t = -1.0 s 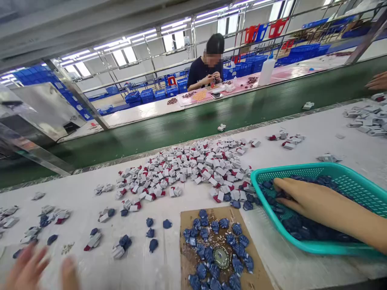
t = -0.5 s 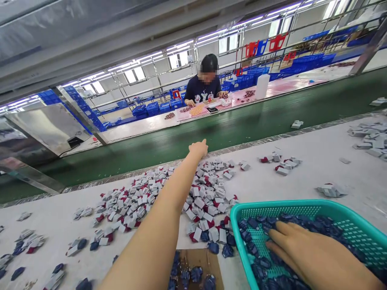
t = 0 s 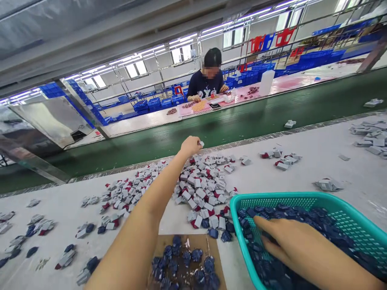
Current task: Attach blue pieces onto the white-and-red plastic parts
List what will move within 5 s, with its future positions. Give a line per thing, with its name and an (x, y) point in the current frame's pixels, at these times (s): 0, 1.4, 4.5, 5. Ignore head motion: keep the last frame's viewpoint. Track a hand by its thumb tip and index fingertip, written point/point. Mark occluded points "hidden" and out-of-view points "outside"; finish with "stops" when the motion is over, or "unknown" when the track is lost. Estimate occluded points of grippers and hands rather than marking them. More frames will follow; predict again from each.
white-and-red plastic part: (201, 144) outside hidden hidden
left hand: (204, 144)/(202, 142) outside unknown
right hand: (267, 230)/(260, 233) outside unknown

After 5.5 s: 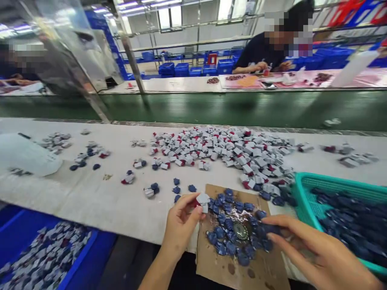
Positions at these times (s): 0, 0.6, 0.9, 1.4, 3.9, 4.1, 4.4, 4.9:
white-and-red plastic part: (203, 201) (203, 202) (207, 205) (207, 212) hidden hidden hidden hidden
blue plastic piece: (268, 229) (248, 225) (237, 229) (248, 225) hidden hidden hidden hidden
white-and-red plastic part: (332, 122) (332, 122) (332, 122) (332, 122) (245, 116) (242, 117) (242, 121) (196, 197)
left hand: (201, 204)/(200, 194) (203, 206)/(205, 195) (206, 208)/(206, 197) (209, 214)/(208, 205) (256, 116)/(253, 112) (252, 118)/(248, 115) (252, 122)/(246, 119) (197, 199)/(186, 192)
right hand: (270, 234)/(262, 229) (253, 229)/(244, 223) (243, 234)/(240, 231) (246, 231)/(247, 222) unknown

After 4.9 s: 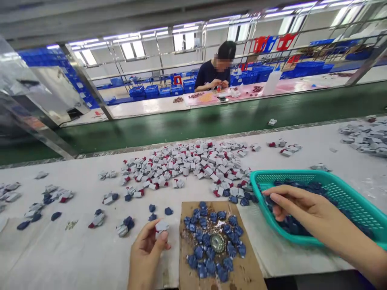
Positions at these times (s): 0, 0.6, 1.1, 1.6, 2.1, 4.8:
white-and-red plastic part: (161, 228) (158, 233) (163, 236) (169, 261) (179, 264) hidden
blue plastic piece: hidden (209, 244) (212, 245) (206, 262) (202, 264) hidden
white-and-red plastic part: (272, 122) (272, 122) (272, 122) (272, 122) (272, 122) (182, 177)
left hand: (167, 228)/(160, 221) (170, 233)/(163, 231) (175, 240)/(169, 231) (188, 271)/(175, 256) outside/(186, 258) (189, 170)/(187, 168)
right hand: (267, 199)/(259, 200) (211, 247)/(212, 250) (218, 248)/(213, 252) (210, 265)/(210, 257) (204, 265)/(206, 267) unknown

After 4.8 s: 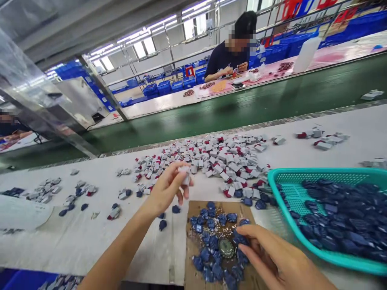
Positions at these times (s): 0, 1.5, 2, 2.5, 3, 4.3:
white-and-red plastic part: (184, 175) (160, 260) (167, 266) hidden hidden hidden
blue plastic piece: hidden (195, 256) (194, 271) hidden hidden hidden
left hand: (190, 168)/(191, 165) (184, 268)/(187, 255) (175, 275)/(181, 268) unknown

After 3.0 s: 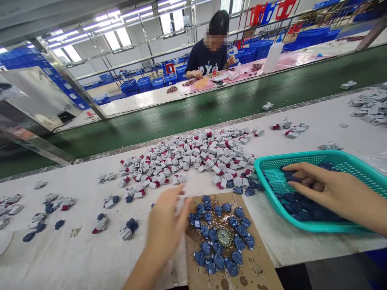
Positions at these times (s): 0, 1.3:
right hand: (291, 183)/(286, 177) (224, 249)/(224, 240)

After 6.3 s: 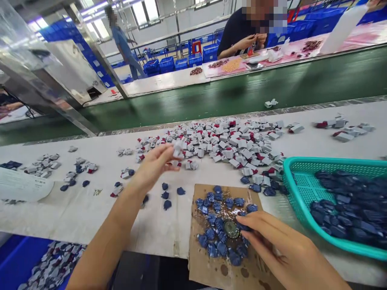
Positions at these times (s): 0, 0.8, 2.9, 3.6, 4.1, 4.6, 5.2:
white-and-red plastic part: (178, 150) (189, 237) hidden hidden hidden hidden hidden
white-and-red plastic part: (271, 103) (271, 103) (223, 100) (194, 128) (178, 210) (195, 234) (217, 251)
blue plastic piece: hidden hidden hidden hidden (231, 230) (218, 245) (214, 260)
left hand: (178, 143)/(179, 148) (198, 253)/(192, 227) (218, 108)/(216, 103) (193, 127)/(187, 135) (182, 215)/(183, 198) (187, 251)/(191, 238) (215, 287)/(204, 255)

